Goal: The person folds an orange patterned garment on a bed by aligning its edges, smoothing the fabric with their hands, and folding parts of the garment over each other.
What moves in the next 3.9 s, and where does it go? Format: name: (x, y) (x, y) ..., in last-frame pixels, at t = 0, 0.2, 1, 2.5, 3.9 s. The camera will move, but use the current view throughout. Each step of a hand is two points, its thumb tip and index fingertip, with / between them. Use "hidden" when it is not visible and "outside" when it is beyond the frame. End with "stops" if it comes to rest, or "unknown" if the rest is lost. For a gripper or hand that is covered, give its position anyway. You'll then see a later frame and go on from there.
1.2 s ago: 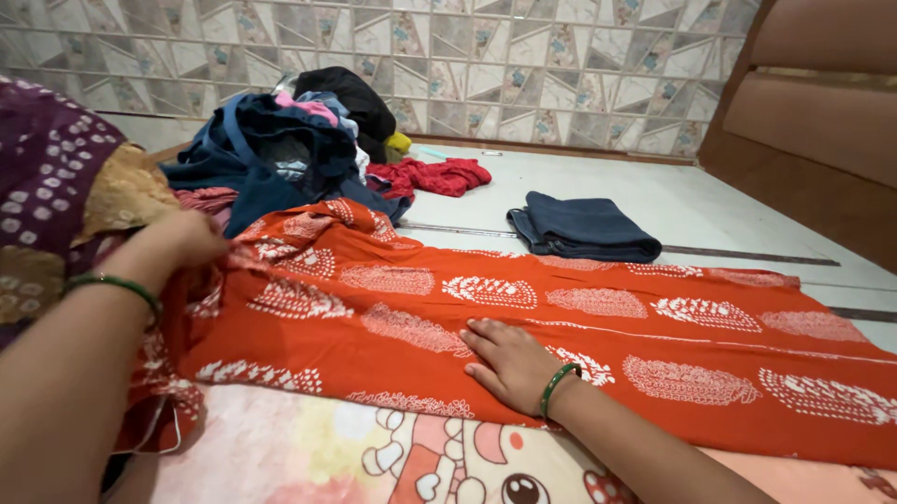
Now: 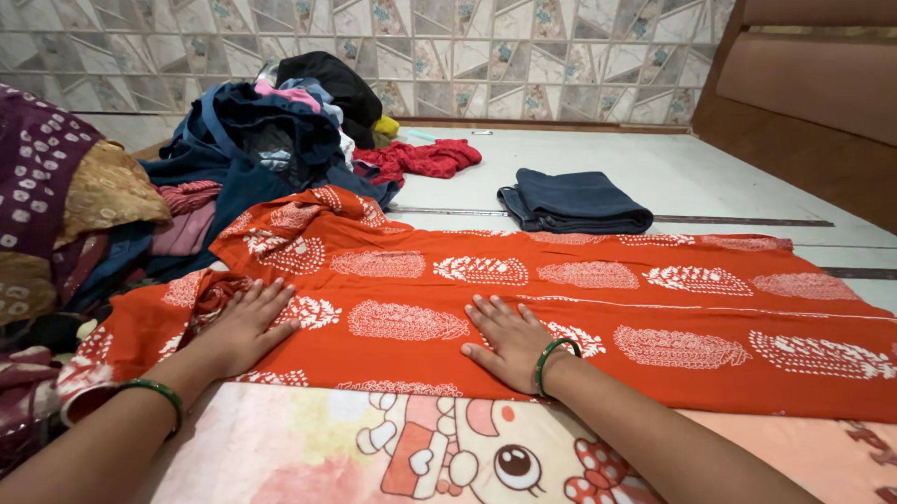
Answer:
orange patterned garment: (476, 305) (481, 304) (474, 304) (484, 305) (455, 301)
left hand: (293, 327)/(289, 287) (293, 326)/(289, 285) (423, 357)/(413, 302) (611, 365)/(583, 312) (223, 282)/(201, 257)

